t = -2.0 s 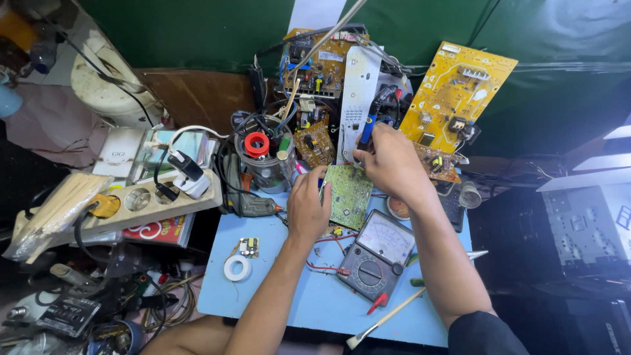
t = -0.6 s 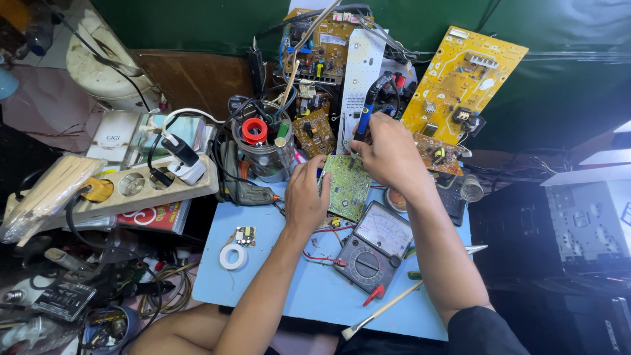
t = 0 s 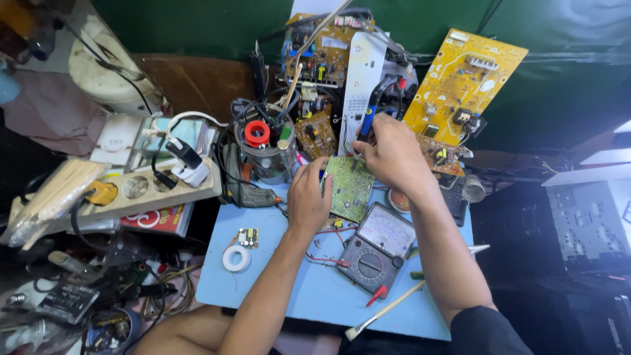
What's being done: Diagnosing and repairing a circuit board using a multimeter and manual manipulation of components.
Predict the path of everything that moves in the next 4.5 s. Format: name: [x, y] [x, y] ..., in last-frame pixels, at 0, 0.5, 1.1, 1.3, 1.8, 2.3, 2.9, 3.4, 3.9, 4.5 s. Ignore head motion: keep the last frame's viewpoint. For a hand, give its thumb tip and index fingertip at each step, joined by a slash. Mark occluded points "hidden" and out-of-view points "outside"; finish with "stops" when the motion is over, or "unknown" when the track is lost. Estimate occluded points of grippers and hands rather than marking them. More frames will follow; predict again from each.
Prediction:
blue soldering iron: [367, 125] [364, 126] [364, 128] [360, 129] [350, 130] [349, 128] [346, 126] [350, 129] [353, 128] [363, 125]
right hand: [357, 146]/[367, 139] [357, 149]/[364, 140] [356, 155]/[366, 146] [350, 157]/[362, 147] [345, 153]/[350, 142] [345, 150]/[350, 137] [345, 147]/[348, 132] [346, 150]/[354, 140] [348, 153]/[356, 143] [352, 148]/[362, 143]

